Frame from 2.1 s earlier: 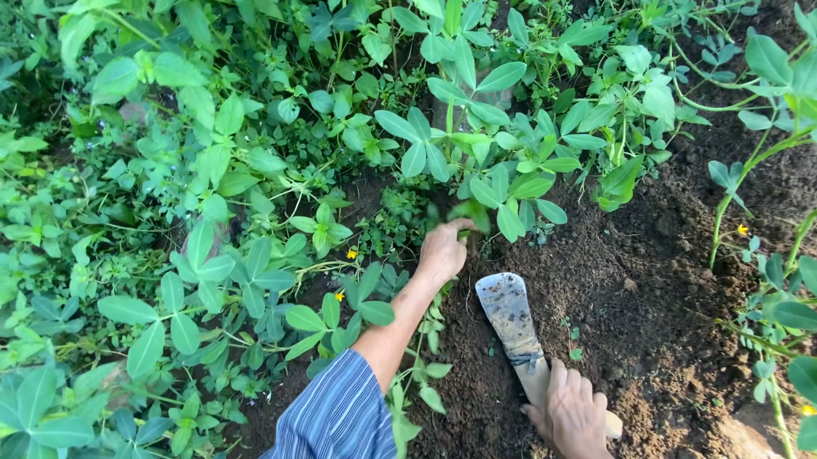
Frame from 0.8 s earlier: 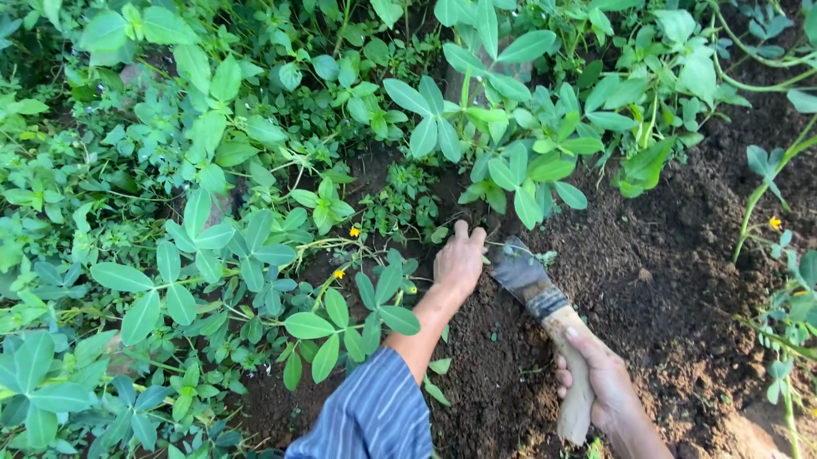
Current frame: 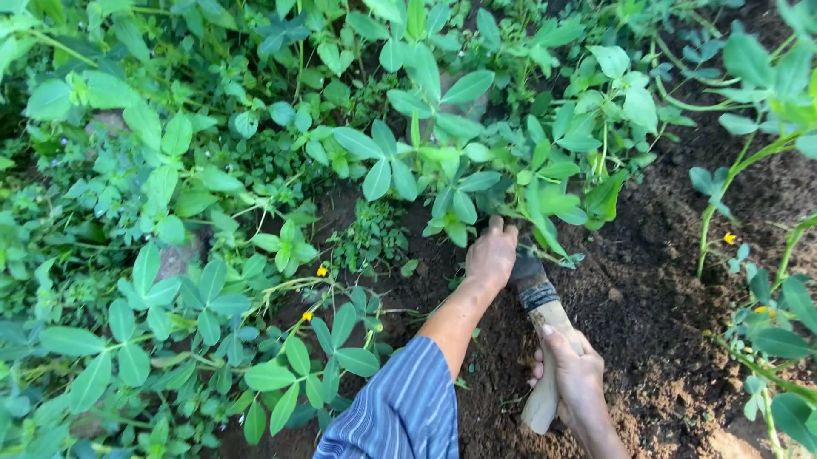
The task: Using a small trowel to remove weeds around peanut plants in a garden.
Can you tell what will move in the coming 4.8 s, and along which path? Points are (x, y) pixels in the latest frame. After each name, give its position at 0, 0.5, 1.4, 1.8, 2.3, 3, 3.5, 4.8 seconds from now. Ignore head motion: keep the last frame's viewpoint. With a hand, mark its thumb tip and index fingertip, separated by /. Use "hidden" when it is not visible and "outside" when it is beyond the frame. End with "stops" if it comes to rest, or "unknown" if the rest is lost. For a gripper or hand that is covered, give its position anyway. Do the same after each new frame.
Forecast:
small trowel with wooden handle: (546, 315) (518, 317) (485, 317) (422, 279) (463, 331) (448, 325) (447, 311) (445, 280)
bunch of leafy weeds: (504, 261) (392, 282) (333, 282) (349, 273) (371, 295) (361, 300) (329, 276) (268, 260)
left hand: (506, 242)/(508, 233) (393, 228)/(390, 216) (300, 231)/(313, 233) (338, 227)/(331, 218) (365, 262)/(371, 253) (362, 267)/(359, 273) (322, 229)/(327, 226) (267, 206)/(278, 204)
right hand: (546, 329)/(545, 332) (529, 344)/(529, 348) (490, 346)/(497, 335) (422, 295)/(430, 298) (467, 356)/(479, 348) (447, 356)/(461, 334) (452, 334)/(459, 328) (440, 301)/(459, 284)

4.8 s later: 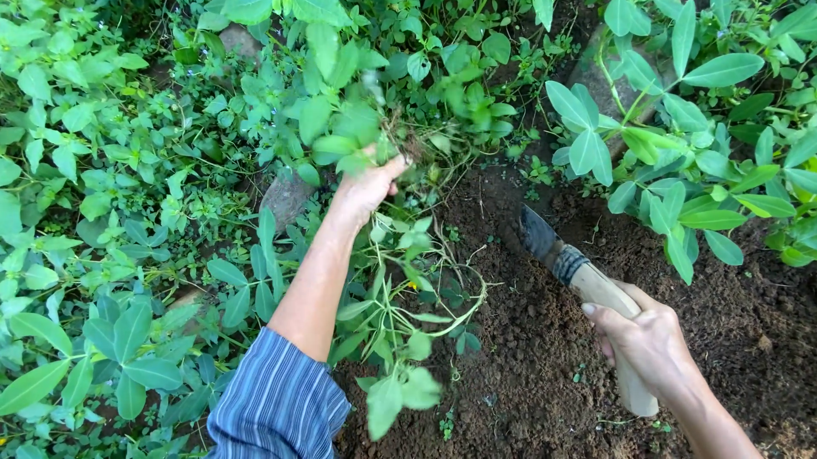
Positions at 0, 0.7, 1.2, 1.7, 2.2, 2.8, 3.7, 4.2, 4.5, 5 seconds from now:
small trowel with wooden handle: (587, 283) (493, 240) (570, 247) (548, 258) (509, 217) (457, 182) (549, 257) (503, 241) (510, 247) (512, 244)
bunch of leafy weeds: (393, 217) (329, 201) (444, 239) (412, 245) (413, 229) (426, 264) (370, 237) (404, 230) (415, 264) (421, 256)
left hand: (406, 161)/(413, 161) (334, 124)/(314, 109) (455, 209)/(453, 202) (406, 205)/(411, 201) (408, 189)/(410, 184) (436, 236)/(419, 223) (384, 193)/(374, 187) (418, 227)/(402, 219) (425, 252)/(422, 254) (425, 254)/(419, 252)
right hand: (583, 305)/(597, 289) (509, 272)/(513, 233) (573, 268)/(580, 258) (547, 285)/(560, 269) (510, 240)/(528, 215) (456, 195)/(472, 191) (548, 291)/(569, 264) (498, 256)/(509, 246) (508, 262)/(517, 251) (511, 258)/(518, 243)

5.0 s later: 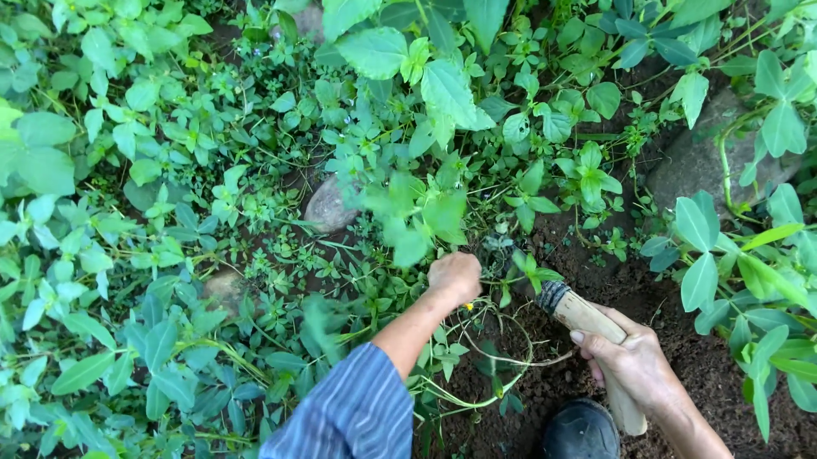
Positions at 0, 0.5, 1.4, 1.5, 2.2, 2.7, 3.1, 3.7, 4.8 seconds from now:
small trowel with wooden handle: (574, 314) (587, 313) (535, 296) (533, 292) (544, 303) (530, 320) (549, 322) (485, 328) (510, 340)
bunch of leafy weeds: (466, 287) (426, 273) (430, 297) (434, 298) (427, 302) (424, 296) (438, 308) (366, 306) (423, 314)
left hand: (471, 286)/(465, 282) (435, 248)/(425, 231) (423, 277)/(415, 264) (445, 282)/(421, 281) (425, 287)/(422, 287) (426, 275)/(421, 275) (424, 292)/(426, 293) (373, 259)/(377, 266) (412, 284)/(396, 272)
right hand: (572, 333)/(578, 311) (593, 341)/(591, 321) (545, 313)/(549, 311) (542, 308)/(544, 307) (547, 323)/(555, 302) (548, 356)/(541, 311) (553, 347)/(558, 317) (500, 357)/(489, 303) (542, 372)/(508, 322)

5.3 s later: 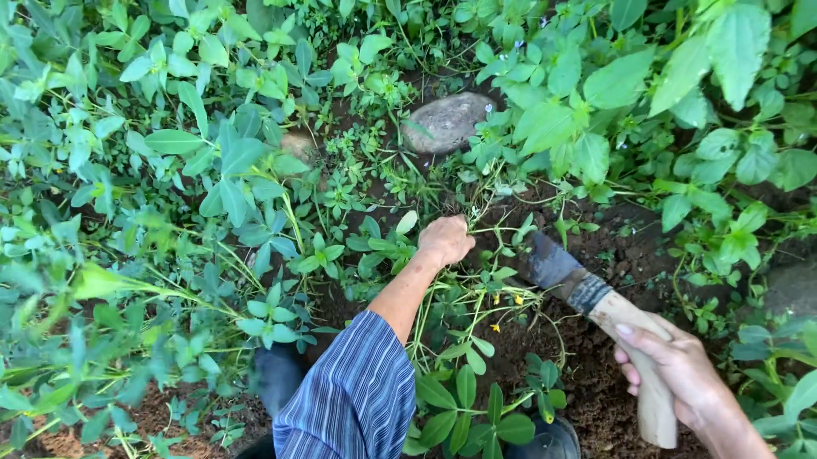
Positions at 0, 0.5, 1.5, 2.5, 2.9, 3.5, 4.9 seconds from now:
small trowel with wooden handle: (608, 310) (539, 302) (602, 307) (560, 265) (499, 228) (494, 226) (513, 227)
bunch of leafy weeds: (460, 274) (446, 279) (489, 285) (399, 226) (423, 220) (378, 224) (445, 199)
left hand: (473, 241)/(462, 234) (457, 263)/(445, 274) (485, 293)/(477, 283) (415, 212)/(399, 210) (416, 216)/(413, 206) (391, 206)/(392, 215) (453, 183)/(444, 175)
right hand: (621, 329)/(618, 319) (547, 330)/(559, 289) (609, 334)/(615, 312) (571, 283)/(569, 274) (504, 240)/(505, 231) (503, 235)/(507, 233) (516, 257)/(520, 229)

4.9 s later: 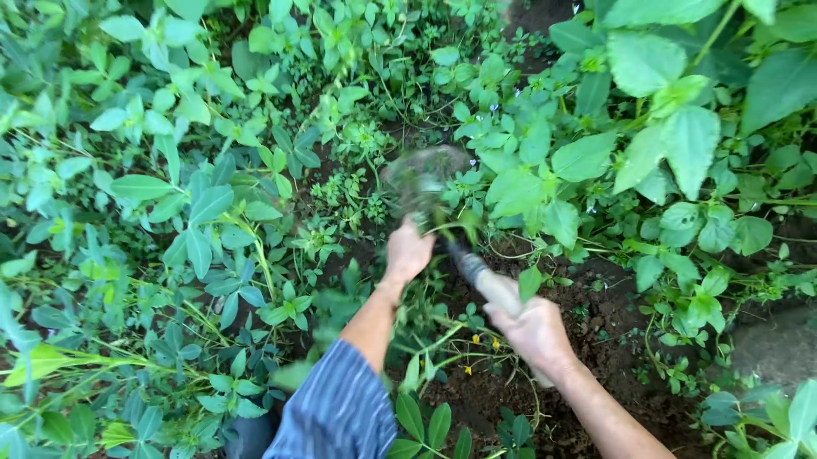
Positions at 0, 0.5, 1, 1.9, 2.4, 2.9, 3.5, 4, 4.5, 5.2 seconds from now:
small trowel with wooden handle: (488, 283) (516, 297) (628, 418) (618, 368) (784, 452) (716, 458) outside (639, 429) (612, 420) (627, 399)
bunch of leafy weeds: (421, 249) (416, 245) (513, 262) (520, 266) (576, 326) (554, 335) (578, 327) (612, 305) (563, 293) (607, 296)
left hand: (429, 233)/(421, 225) (426, 239)/(412, 229) (536, 257)/(527, 223) (547, 247)/(542, 239) (598, 336)/(581, 316) (614, 339)/(587, 341) (602, 313)/(607, 312) (624, 327)/(604, 299) (560, 279)/(559, 273) (599, 294)/(603, 290)
right hand: (490, 315)/(495, 284) (516, 318)/(521, 305) (638, 455)/(633, 441) (616, 420)/(637, 367) outside unknown

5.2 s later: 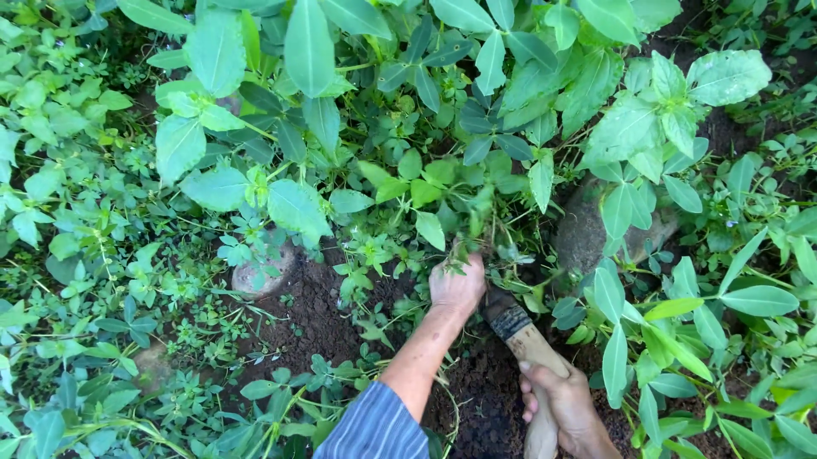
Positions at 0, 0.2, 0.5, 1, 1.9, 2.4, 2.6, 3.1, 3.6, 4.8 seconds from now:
small trowel with wooden handle: (522, 339) (509, 342) (493, 367) (529, 312) (513, 311) (522, 344) (569, 339) (478, 276) (432, 313) (420, 316)
bunch of leafy weeds: (470, 261) (454, 274) (398, 288) (426, 261) (443, 252) (357, 284) (332, 276) (413, 237) (367, 263) (352, 258)
left hand: (463, 264)/(464, 259) (435, 279)/(437, 274) (395, 289)/(400, 272) (423, 247)/(425, 238) (460, 229)/(460, 233) (344, 267)/(347, 262) (348, 249)/(314, 247) (434, 230)/(422, 223) (364, 272)/(362, 273) (364, 255)/(364, 251)
right hand: (523, 363)/(522, 366) (511, 379)/(517, 356) (517, 413)/(516, 357) (539, 346)/(534, 354) (515, 351)/(531, 322) (533, 395)/(540, 351) (536, 374)/(546, 356) (475, 294)/(474, 295) (452, 350)/(457, 301) (423, 350)/(431, 330)

